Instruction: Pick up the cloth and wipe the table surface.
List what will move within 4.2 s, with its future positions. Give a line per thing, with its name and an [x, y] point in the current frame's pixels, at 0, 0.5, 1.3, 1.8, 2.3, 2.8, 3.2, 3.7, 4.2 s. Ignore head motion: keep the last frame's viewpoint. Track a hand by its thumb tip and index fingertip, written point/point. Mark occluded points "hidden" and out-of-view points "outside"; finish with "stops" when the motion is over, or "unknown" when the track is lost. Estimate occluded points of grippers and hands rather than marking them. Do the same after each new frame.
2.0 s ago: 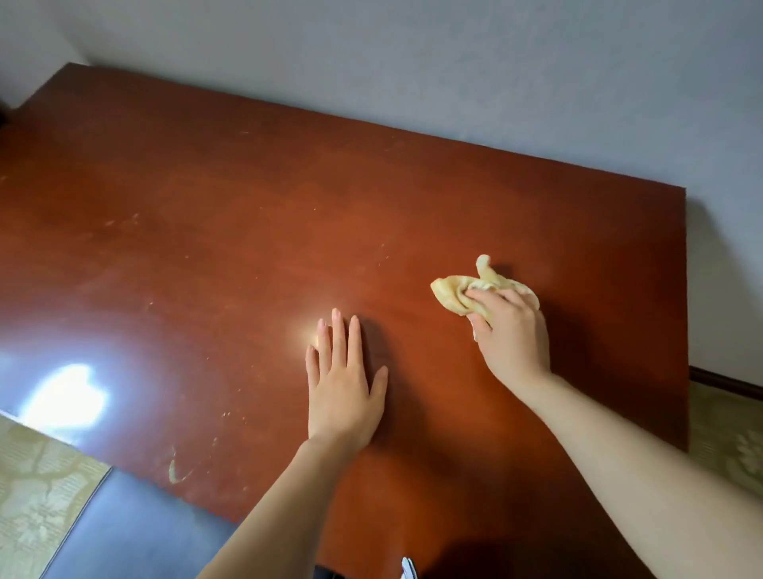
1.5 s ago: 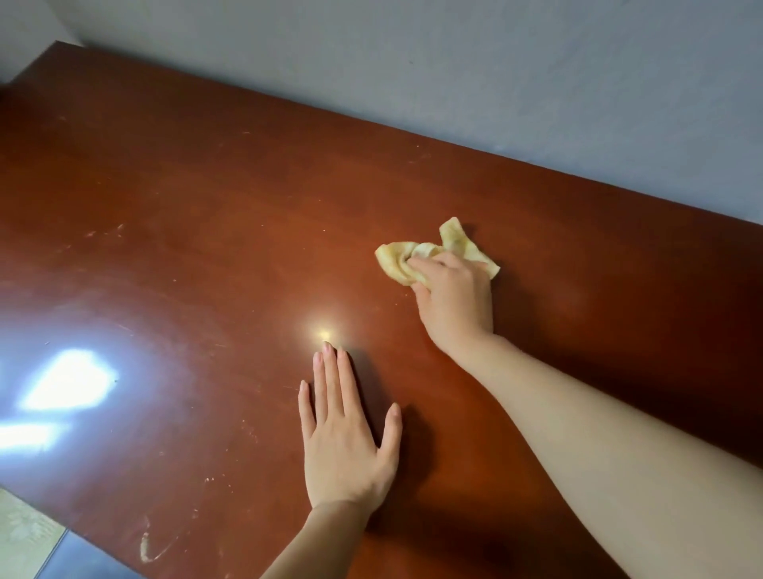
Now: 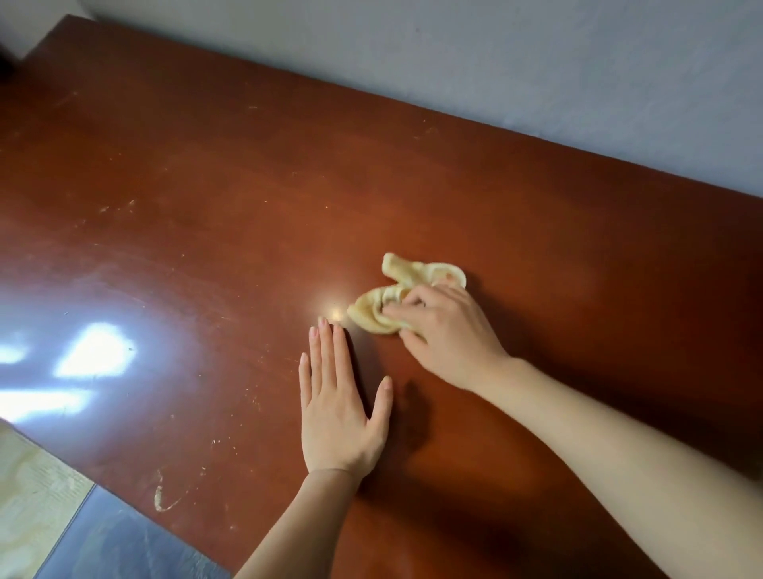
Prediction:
yellow cleaning cloth: [403, 294] [579, 256] [470, 173] [471, 310] [526, 128] [432, 137] [466, 245] [552, 147] [488, 237]
left hand: [383, 371]/[334, 320] [391, 376]/[353, 327] [412, 250]/[389, 214] [410, 253]/[397, 215] stops
right hand: [414, 333]/[394, 320] [576, 290]/[568, 263] [460, 193]/[450, 179] [493, 321]/[478, 320] [512, 135]/[511, 130] [428, 157]/[402, 146] [470, 288]/[451, 268] [553, 168]/[546, 149] [489, 272]/[470, 260]

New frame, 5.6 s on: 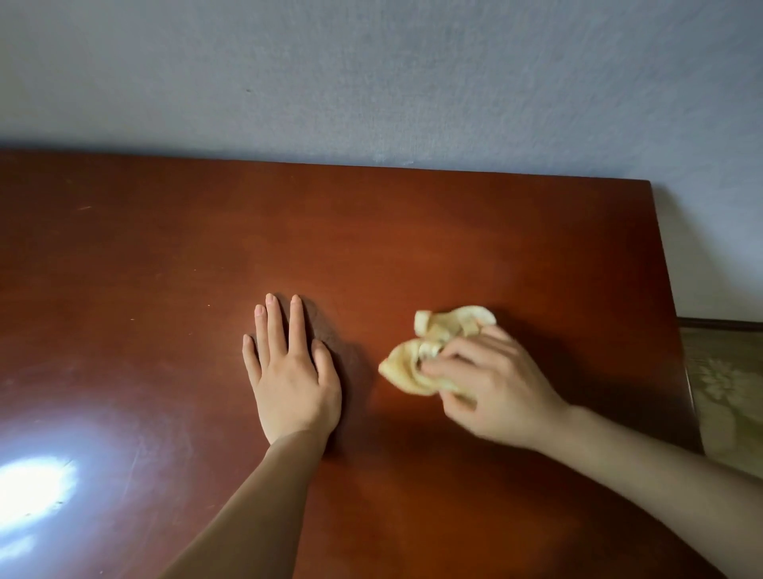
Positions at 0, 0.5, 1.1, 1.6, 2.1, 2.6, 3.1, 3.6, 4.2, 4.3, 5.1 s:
yellow cleaning cloth: [434, 349] [429, 208] [364, 265] [351, 333] [314, 505] outside outside outside outside outside outside
left hand: [312, 339]/[291, 294] [309, 351]/[290, 292] [307, 351]/[289, 291] [328, 432]/[296, 356] outside outside outside outside outside outside outside
right hand: [449, 386]/[430, 374] [433, 230]/[429, 211] [362, 295]/[353, 277] [352, 372]/[337, 357] [312, 555]/[283, 524] outside outside outside outside outside outside

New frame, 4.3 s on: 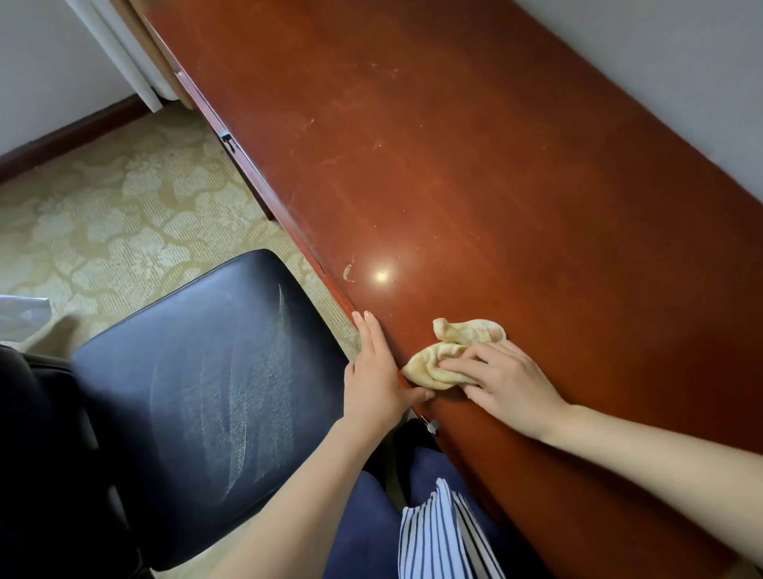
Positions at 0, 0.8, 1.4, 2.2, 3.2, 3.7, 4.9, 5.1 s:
yellow cleaning cloth: [452, 352] [354, 238] [463, 338] [437, 253] [697, 432] [638, 446] [572, 265] [510, 256]
left hand: [433, 390]/[364, 306] [431, 387]/[360, 305] [432, 387]/[362, 305] [430, 388]/[362, 307] [493, 410]/[506, 335] [496, 406]/[508, 339] [410, 335]/[393, 282] [404, 336]/[393, 284]
right hand: [469, 389]/[445, 366] [349, 245]/[332, 242] [482, 368]/[460, 356] [437, 267]/[423, 264] [684, 447]/[693, 426] [598, 460]/[604, 439] [545, 264]/[552, 249] [483, 268]/[482, 247]

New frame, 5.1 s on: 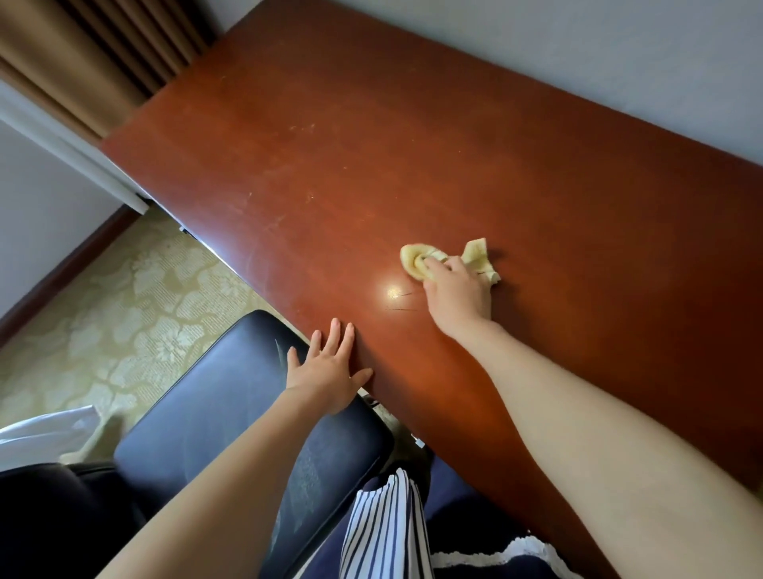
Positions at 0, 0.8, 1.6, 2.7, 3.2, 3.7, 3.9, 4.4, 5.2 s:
yellow cleaning cloth: [448, 263] [407, 346] [368, 374] [321, 411] [305, 330] [392, 280] [413, 259] [508, 188] [548, 126]
left hand: [369, 364]/[350, 319] [371, 333]/[374, 360] [319, 325]/[345, 327] [236, 390]/[280, 380] [251, 293]/[289, 296] [379, 259]/[387, 278] [398, 237]/[429, 263] [428, 227]/[436, 233] [435, 212]/[432, 183]
right hand: [426, 281]/[422, 262] [409, 361]/[394, 343] [390, 369]/[372, 358] [392, 377]/[366, 383] [346, 335]/[322, 342] [389, 268]/[390, 248] [396, 268]/[403, 226] [503, 215]/[500, 174] [538, 123]/[541, 113]

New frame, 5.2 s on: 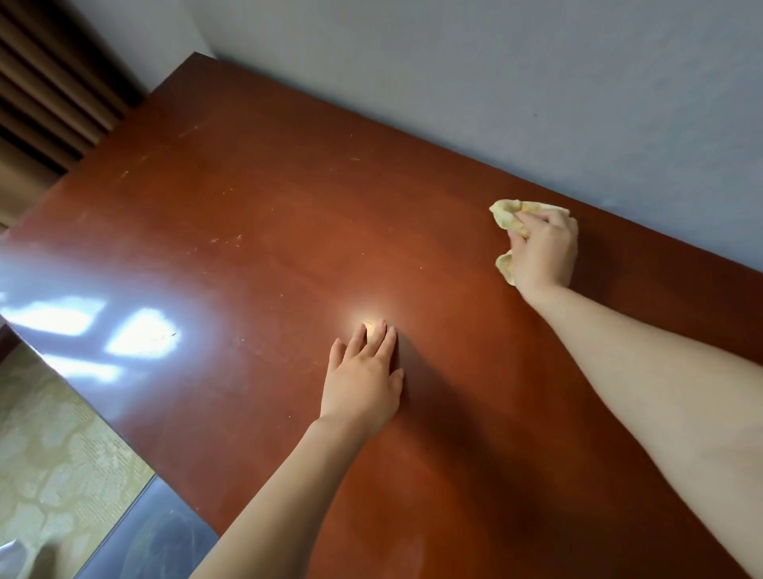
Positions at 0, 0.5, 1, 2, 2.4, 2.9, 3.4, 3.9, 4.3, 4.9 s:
yellow cleaning cloth: [522, 230] [437, 318] [605, 236] [451, 227] [407, 227] [419, 383] [488, 201] [394, 281] [338, 420] [263, 475]
left hand: [398, 359]/[391, 315] [382, 356]/[392, 314] [384, 359]/[396, 317] [345, 334]/[357, 293] [327, 336]/[356, 295] [328, 335]/[360, 293] [343, 327]/[357, 291] [349, 346]/[350, 302] [257, 452]/[199, 437] [230, 505]/[201, 474]
right hand: [511, 228]/[511, 214] [454, 337]/[427, 327] [605, 251]/[601, 226] [468, 229]/[448, 220] [415, 246]/[392, 240] [444, 393]/[421, 397] [502, 209]/[484, 195] [404, 303]/[390, 295] [356, 454]/[337, 443] [313, 484]/[256, 499]

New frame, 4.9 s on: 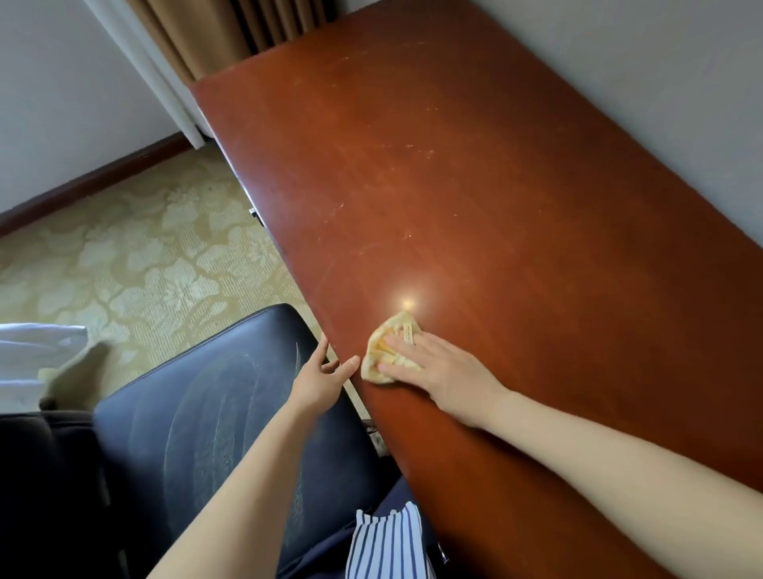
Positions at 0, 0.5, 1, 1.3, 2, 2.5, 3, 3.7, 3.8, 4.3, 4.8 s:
yellow cleaning cloth: [393, 346] [335, 276] [359, 332] [385, 317] [519, 289] [489, 343] [489, 349] [541, 212] [551, 184] [570, 145] [451, 230]
left hand: [361, 355]/[334, 325] [360, 355]/[328, 329] [354, 365]/[331, 334] [356, 358]/[333, 327] [358, 358]/[335, 331] [359, 356]/[333, 335] [379, 296]/[339, 246] [420, 153]/[421, 117] [418, 138]/[423, 105] [390, 105]/[400, 86] [433, 154]/[456, 129]
right hand: [430, 373]/[384, 361] [344, 306]/[314, 287] [394, 359]/[345, 340] [423, 336]/[381, 317] [536, 324]/[501, 286] [518, 380]/[472, 338] [516, 373]/[481, 334] [553, 227]/[546, 194] [557, 202]/[554, 172] [558, 166]/[562, 145] [455, 259]/[440, 230]

